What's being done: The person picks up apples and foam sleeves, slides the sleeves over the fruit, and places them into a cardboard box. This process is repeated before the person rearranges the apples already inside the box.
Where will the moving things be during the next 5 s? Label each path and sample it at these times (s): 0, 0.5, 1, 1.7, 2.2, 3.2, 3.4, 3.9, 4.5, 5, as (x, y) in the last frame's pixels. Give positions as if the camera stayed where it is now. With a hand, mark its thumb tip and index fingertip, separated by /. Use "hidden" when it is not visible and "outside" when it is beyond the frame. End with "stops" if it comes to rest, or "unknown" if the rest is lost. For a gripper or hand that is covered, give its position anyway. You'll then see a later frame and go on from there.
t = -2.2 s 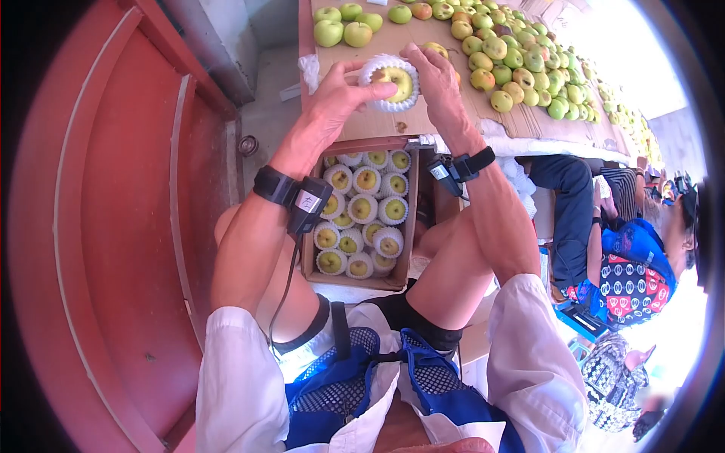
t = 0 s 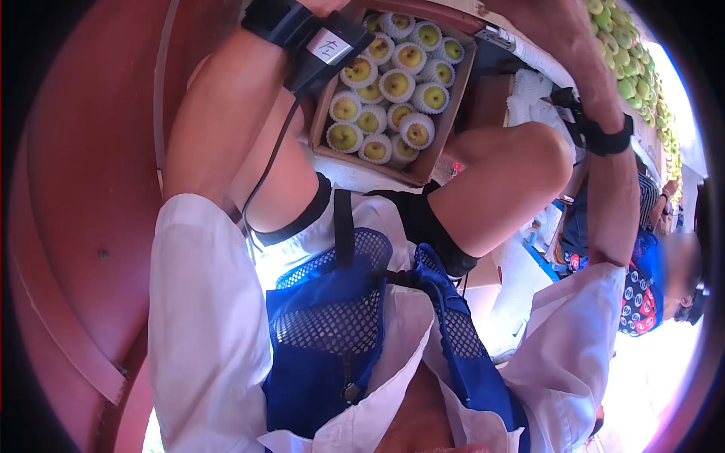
apple in white foam sleeve: hidden hidden hidden (403, 145) (409, 144) (380, 124) (379, 121) (384, 117) (387, 108) hidden

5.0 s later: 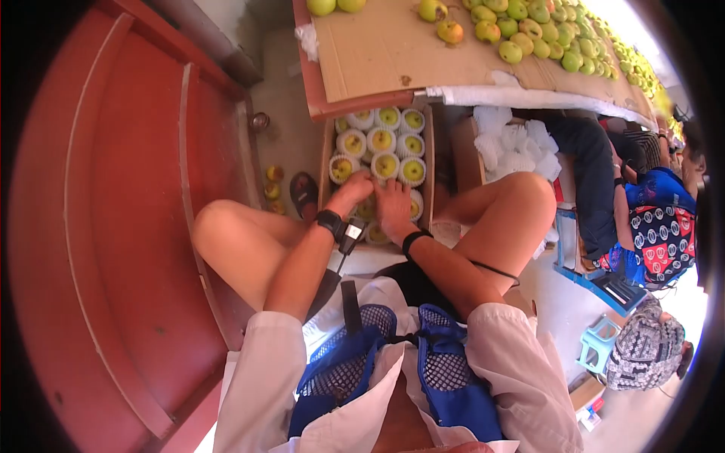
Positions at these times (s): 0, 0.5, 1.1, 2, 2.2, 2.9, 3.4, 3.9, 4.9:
white foam net sleeve: hidden hidden hidden hidden hidden (537, 153) (472, 60) (436, 43) (399, 20)
left hand: (369, 183)/(374, 184) (366, 178)/(367, 178) (349, 120)/(350, 115) (370, 100)/(370, 99) (369, 102)/(368, 99) (383, 89)/(385, 89) (444, 36)/(463, 49) (399, 17)/(419, 18) (393, 22)/(405, 10)
right hand: (381, 194)/(375, 178) (379, 197)/(381, 173) (552, 129)/(548, 114) (511, 193)/(515, 183) (512, 195)/(519, 186) (545, 158)/(535, 154) (508, 57)/(479, 64) (475, 34)/(449, 48) (418, 14)/(418, 26)

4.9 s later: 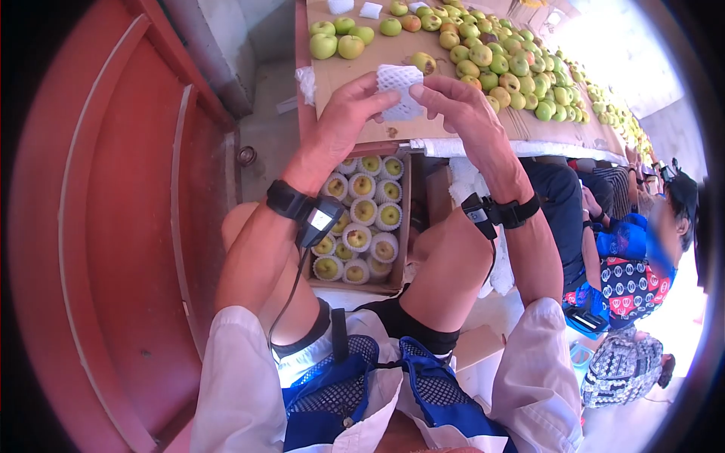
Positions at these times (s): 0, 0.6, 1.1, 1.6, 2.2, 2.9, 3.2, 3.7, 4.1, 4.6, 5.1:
white foam net sleeve: (400, 92) (413, 76) (402, 94) (405, 136) (374, 79) (346, 71) (330, 64) (324, 61) (332, 69) (357, 67) (370, 81)
yellow-green apple with red blush: (436, 85) (436, 85) (436, 85) (436, 85) (432, 81) (426, 77) (414, 70) (375, 112) (370, 101) (370, 91) (370, 91)
left hand: (395, 94)/(405, 80) (376, 88)/(388, 74) (362, 67)/(386, 70) (381, 118)/(403, 122) (343, 67)/(357, 64) (311, 65)/(331, 57) (295, 61)/(316, 51) (294, 55)/(309, 48) (309, 57)/(320, 56) (332, 55)/(351, 54) (354, 70)/(366, 72)
right hand: (417, 90)/(415, 96) (428, 76)/(419, 75) (428, 79)/(408, 81) (419, 112)/(396, 113) (430, 79)/(420, 79) (432, 79)/(431, 76) (431, 66)/(415, 69) (378, 98)/(378, 111) (370, 88)/(372, 93) (376, 57)/(358, 74) (384, 58)/(370, 67)

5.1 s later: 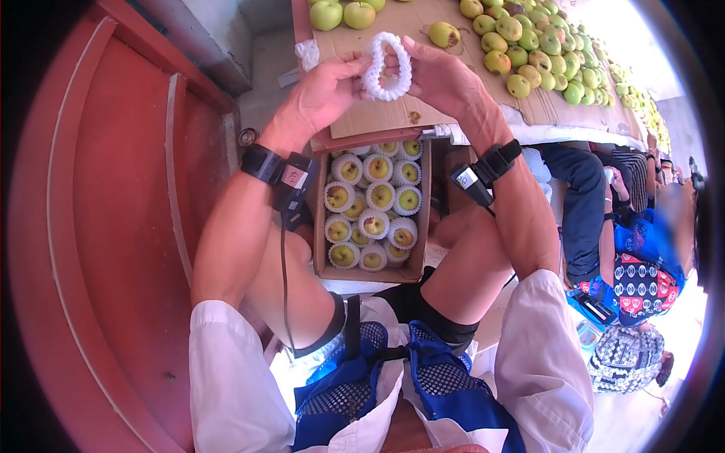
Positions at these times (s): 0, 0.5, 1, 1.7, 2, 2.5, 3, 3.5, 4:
white foam net sleeve: (386, 67) (389, 77) (389, 81) (393, 74) (398, 67) (408, 60) (410, 55) (380, 63) (377, 71)
yellow-green apple with red blush: (387, 81) (387, 81) (389, 78) (392, 68) (396, 61) (404, 55) (409, 50) (378, 56) (373, 67)
left hand: (365, 54)/(381, 55) (364, 67)/(368, 68) (367, 67)/(368, 73) (367, 61)/(372, 60) (369, 55)/(375, 51) (378, 53)/(383, 54) (380, 48)/(390, 48) (355, 42)/(380, 44) (354, 46)/(382, 51)
right hand: (405, 39)/(386, 48) (405, 62)/(406, 70) (403, 62)/(402, 71) (416, 52)/(409, 60) (421, 45)/(412, 49) (434, 36)/(422, 40) (440, 36)/(427, 37) (414, 52)/(409, 48) (386, 66)/(401, 44)

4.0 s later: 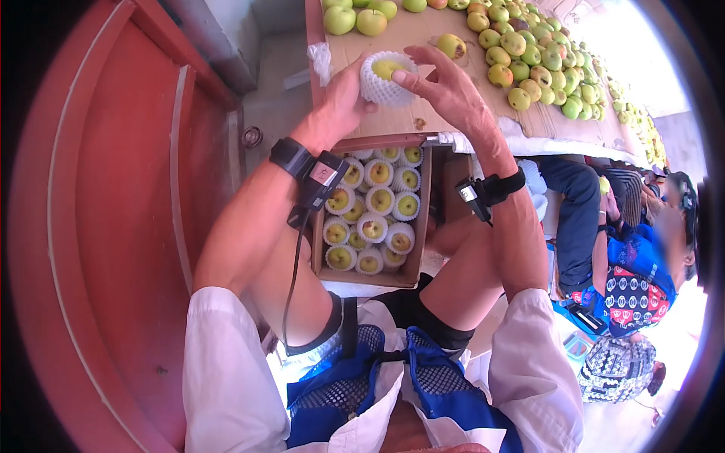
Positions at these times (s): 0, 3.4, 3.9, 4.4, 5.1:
white foam net sleeve: (389, 78) hidden hidden hidden (348, 223)
yellow-green apple with red blush: (389, 74) hidden hidden hidden (348, 223)

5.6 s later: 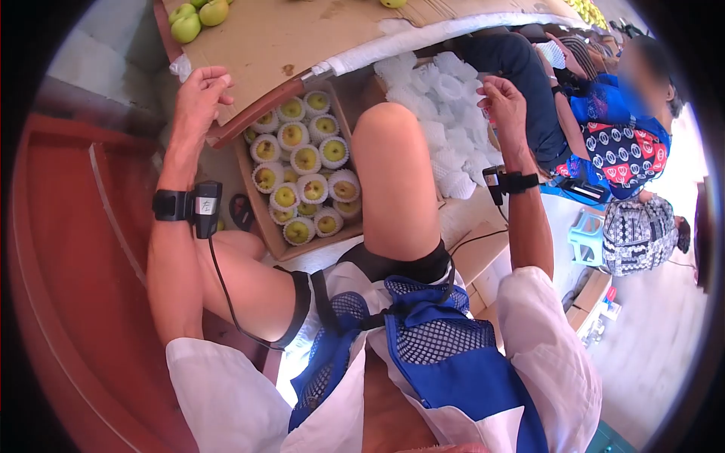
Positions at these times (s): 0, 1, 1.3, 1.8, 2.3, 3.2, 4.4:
white foam net sleeve: hidden (428, 135) (432, 98) (339, 30) (291, 32) (207, 53) (209, 42)
yellow-green apple: (393, 2) (393, 2) (393, 2) (393, 2) (393, 2) outside (243, 43)
left hand: (227, 76)/(224, 72) (223, 80)/(223, 76) (237, 74)/(238, 70) (292, 37)/(310, 36) (263, 37)/(278, 32) (183, 52)/(198, 42) (195, 42)/(203, 35)
right hand: (484, 85)/(479, 79) (432, 140)/(435, 126) (439, 100)/(435, 93) (350, 29)/(330, 22) (294, 23)/(280, 26) outside (219, 35)/(230, 34)

